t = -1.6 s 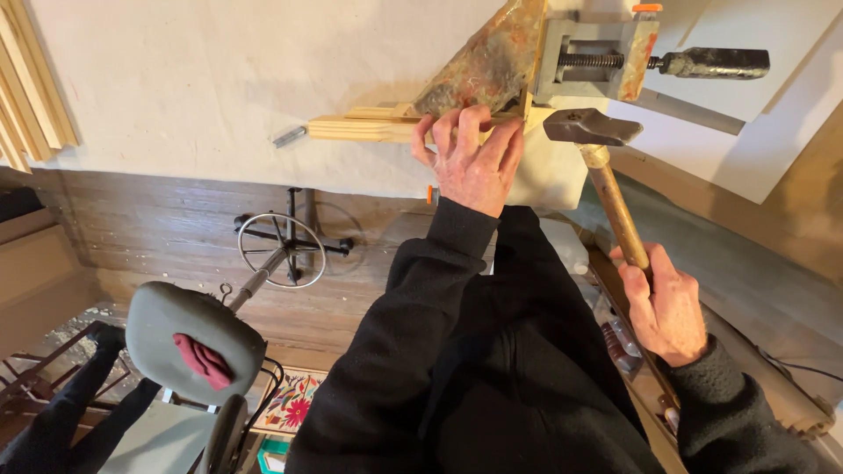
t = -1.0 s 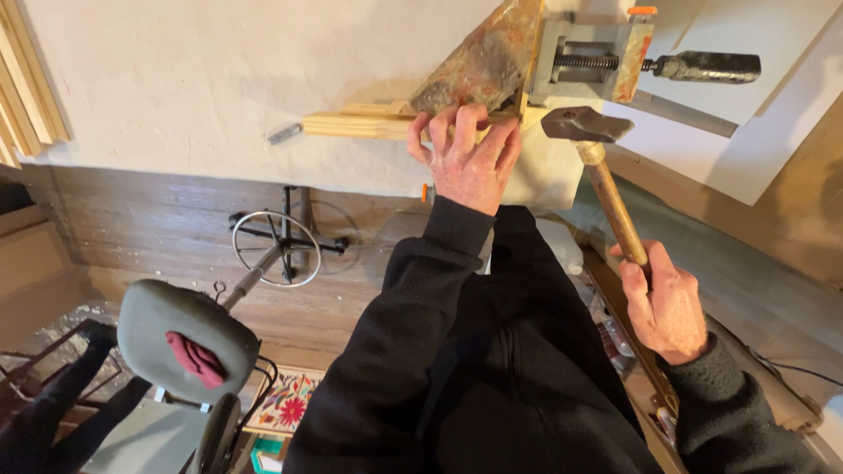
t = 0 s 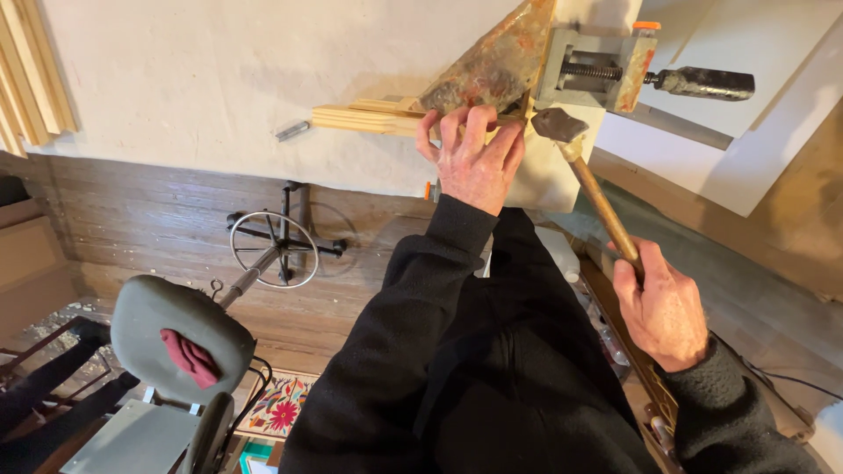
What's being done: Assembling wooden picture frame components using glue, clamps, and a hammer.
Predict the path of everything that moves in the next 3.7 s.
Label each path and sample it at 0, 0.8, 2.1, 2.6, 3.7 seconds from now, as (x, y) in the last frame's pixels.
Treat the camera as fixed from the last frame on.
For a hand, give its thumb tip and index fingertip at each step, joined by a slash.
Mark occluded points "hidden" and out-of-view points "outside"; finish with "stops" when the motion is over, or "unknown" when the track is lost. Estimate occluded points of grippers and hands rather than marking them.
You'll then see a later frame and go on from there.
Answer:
wooden-handled hammer: (591, 188) (594, 185) (592, 187) (591, 201) (571, 197)
L-shaped wooden frame piece: (528, 100) (526, 98) (519, 103) (502, 108) (500, 113)
left hand: (518, 134)/(514, 131) (516, 132)/(514, 127) (503, 135)/(503, 127) (501, 138)/(481, 53) (500, 129)/(474, 57)
right hand: (624, 260)/(623, 240) (626, 259)/(623, 239) (621, 268)/(622, 243) (593, 282)/(601, 265) (568, 270)/(582, 266)

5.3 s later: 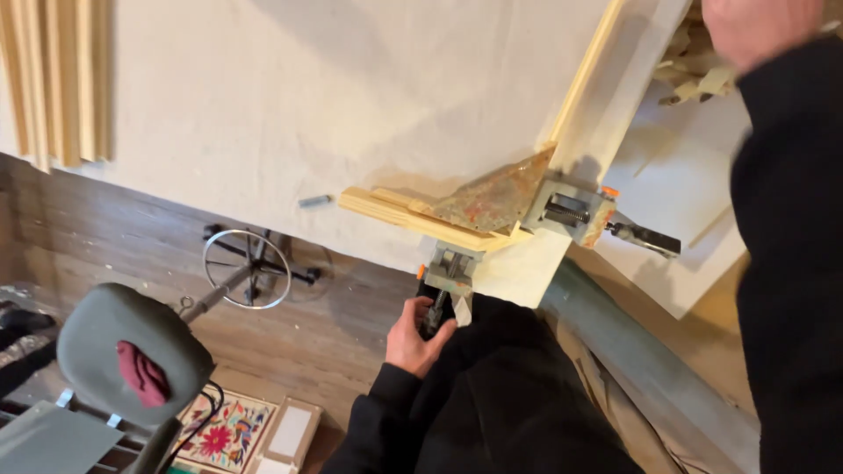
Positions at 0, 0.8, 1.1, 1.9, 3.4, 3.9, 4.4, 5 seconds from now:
paint-stained triangular plate: (502, 196) (502, 196) (502, 196) (502, 196) (510, 205) (429, 151) stops
L-shaped wooden frame piece: (556, 132) (556, 132) (556, 132) (556, 132) (556, 132) (522, 183) (449, 236) (174, 303)
black clamp screw handle: (648, 238) (659, 254) (678, 252) (685, 250) (639, 238) stops
black clamp screw handle: (432, 320) (446, 323) (449, 329) (453, 342) hidden (431, 342) stops
left hand: (453, 324)/(426, 302) (464, 318)/(450, 333) (464, 337)/(456, 331) (455, 342)/(453, 332) (500, 251)/(477, 198) (458, 240)/(442, 194) (356, 334)/(364, 323) (31, 391)/outside

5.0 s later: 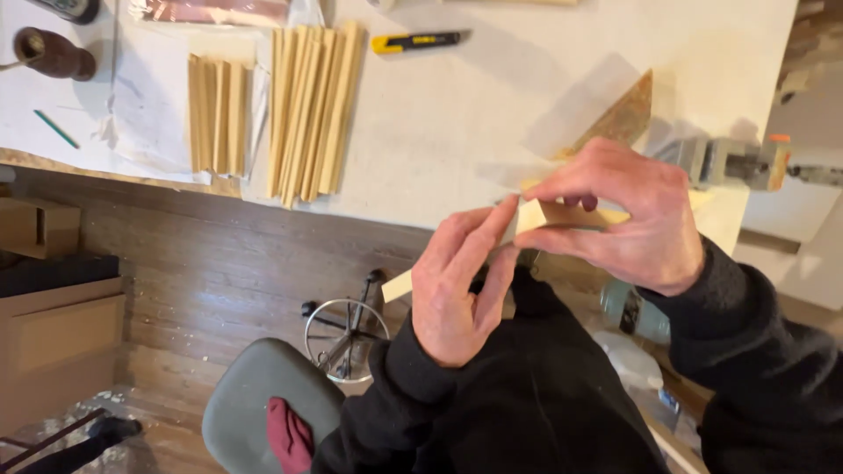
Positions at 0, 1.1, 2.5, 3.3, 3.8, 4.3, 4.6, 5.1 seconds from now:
L-shaped wooden frame piece: (529, 213) (467, 216) (481, 213) (442, 218) (445, 162) (441, 138) (447, 144) (461, 112)
yellow and black utility knife: (418, 42) (418, 42) (418, 42) (418, 42) (418, 42) (418, 42) (418, 42) (449, 34)
left hand: (514, 246)/(512, 194) (441, 241)/(424, 192) (445, 265)/(440, 219) (391, 259)/(374, 228) (422, 249)/(408, 242) (427, 225)/(415, 221) (428, 229)/(410, 222) (430, 51)/(440, 13)
right hand: (528, 237)/(542, 188) (489, 284)/(470, 197) (490, 245)/(434, 133) (563, 193)/(551, 181) (642, 235)/(615, 264) (576, 271)/(568, 248) (589, 284)/(583, 268) (690, 336)/(697, 335)

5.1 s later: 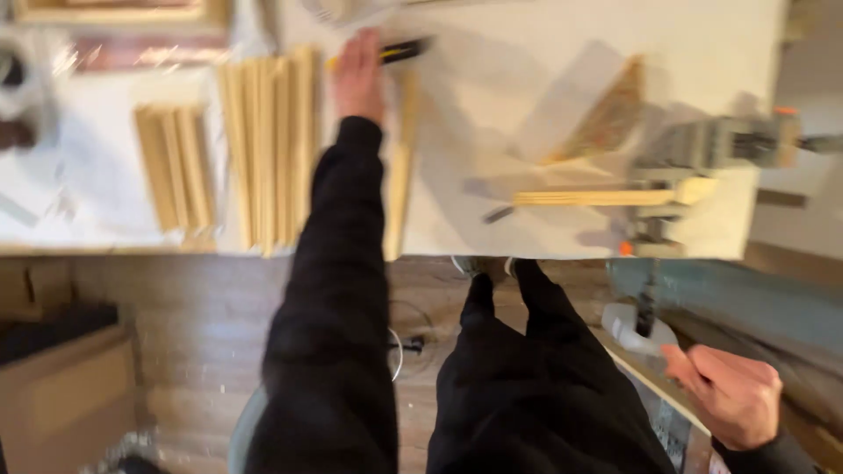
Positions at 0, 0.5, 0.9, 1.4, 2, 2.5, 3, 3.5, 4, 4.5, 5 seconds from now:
yellow and black utility knife: (385, 55) (697, 185) outside outside outside outside outside outside outside (527, 72) (406, 58)
left hand: (368, 75)/(370, 36) (555, 217)/(549, 180) (798, 284)/(779, 257) (733, 204)/(756, 172) (736, 206)/(769, 173) (739, 201)/(769, 171) (740, 204)/(771, 174) (754, 212)/(778, 173) (662, 225)/(663, 227) (459, 385)/(448, 373) (455, 424)/(457, 416)
right hand: (666, 360)/(673, 357) (739, 305)/(753, 293) (792, 257)/(804, 210) (792, 200)/(821, 180) (790, 215)/(793, 192) (795, 208)/(799, 189) (800, 210)/(807, 189) (812, 218)/(815, 206) (779, 241)/(769, 228) (544, 83)/(538, 53) (465, 87)/(454, 64)

